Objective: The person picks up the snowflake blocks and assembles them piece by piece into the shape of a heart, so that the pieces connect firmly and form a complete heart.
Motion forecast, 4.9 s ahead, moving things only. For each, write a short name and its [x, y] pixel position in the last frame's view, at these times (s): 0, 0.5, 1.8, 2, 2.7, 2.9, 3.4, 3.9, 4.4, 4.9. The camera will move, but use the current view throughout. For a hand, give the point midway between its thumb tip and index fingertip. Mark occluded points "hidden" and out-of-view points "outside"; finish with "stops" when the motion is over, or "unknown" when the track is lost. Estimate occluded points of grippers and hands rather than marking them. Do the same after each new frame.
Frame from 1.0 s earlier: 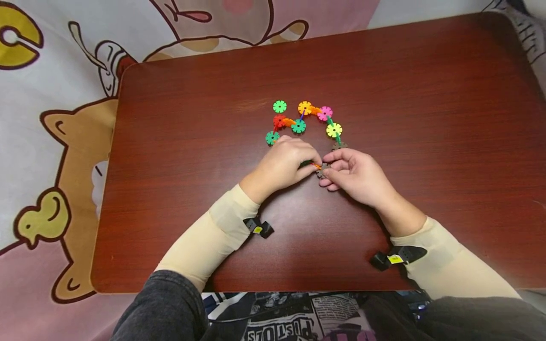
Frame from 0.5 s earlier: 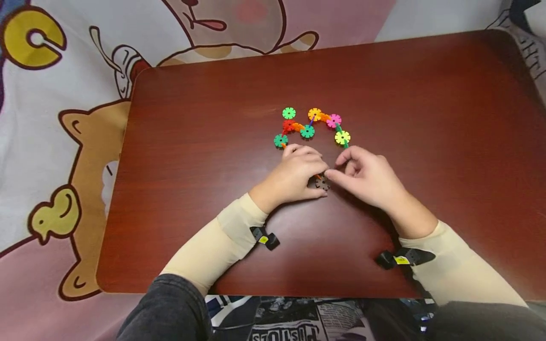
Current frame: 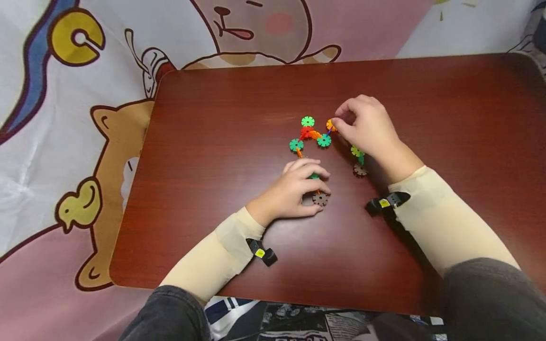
multicolored chain of snowflake blocks: [324, 140] [323, 140] [323, 143] [323, 143] [323, 143] [323, 143] [324, 143] [259, 168] [261, 158] [263, 158]
light green snowflake block: [308, 122] [305, 121] [340, 177] [337, 183] [336, 188] [336, 189] [336, 188] [329, 192] [333, 186] [339, 181]
left hand: [331, 199] [329, 197] [332, 196] [332, 196] [334, 197] [334, 198] [335, 199] [333, 199] [330, 194] [311, 189]
right hand: [343, 116] [313, 116] [348, 179] [346, 185] [345, 189] [345, 190] [345, 191] [338, 192] [340, 186] [344, 183]

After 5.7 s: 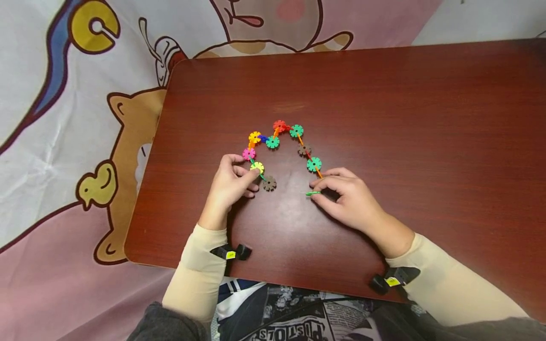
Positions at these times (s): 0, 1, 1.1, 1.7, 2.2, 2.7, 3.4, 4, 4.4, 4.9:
multicolored chain of snowflake blocks: [273, 142] [295, 137] stops
light green snowflake block: [312, 194] [306, 184] [305, 183] [301, 185] stops
left hand: [257, 164] [291, 171] [291, 171] [300, 175] [301, 179] [303, 180] [303, 181] [301, 174] stops
right hand: [319, 194] [315, 185] [314, 186] [310, 187] [307, 189] [310, 191] [303, 190] [349, 169] [335, 176] [327, 182]

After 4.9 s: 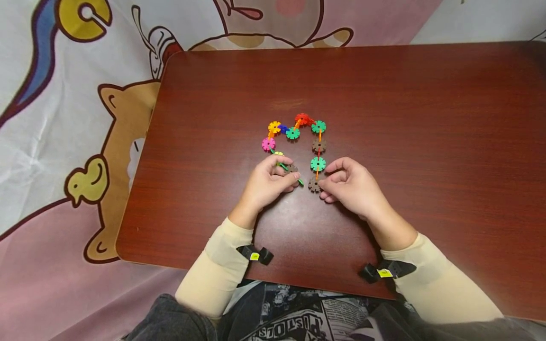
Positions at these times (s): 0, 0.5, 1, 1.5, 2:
right hand: [328, 178] [322, 184] [321, 188] stops

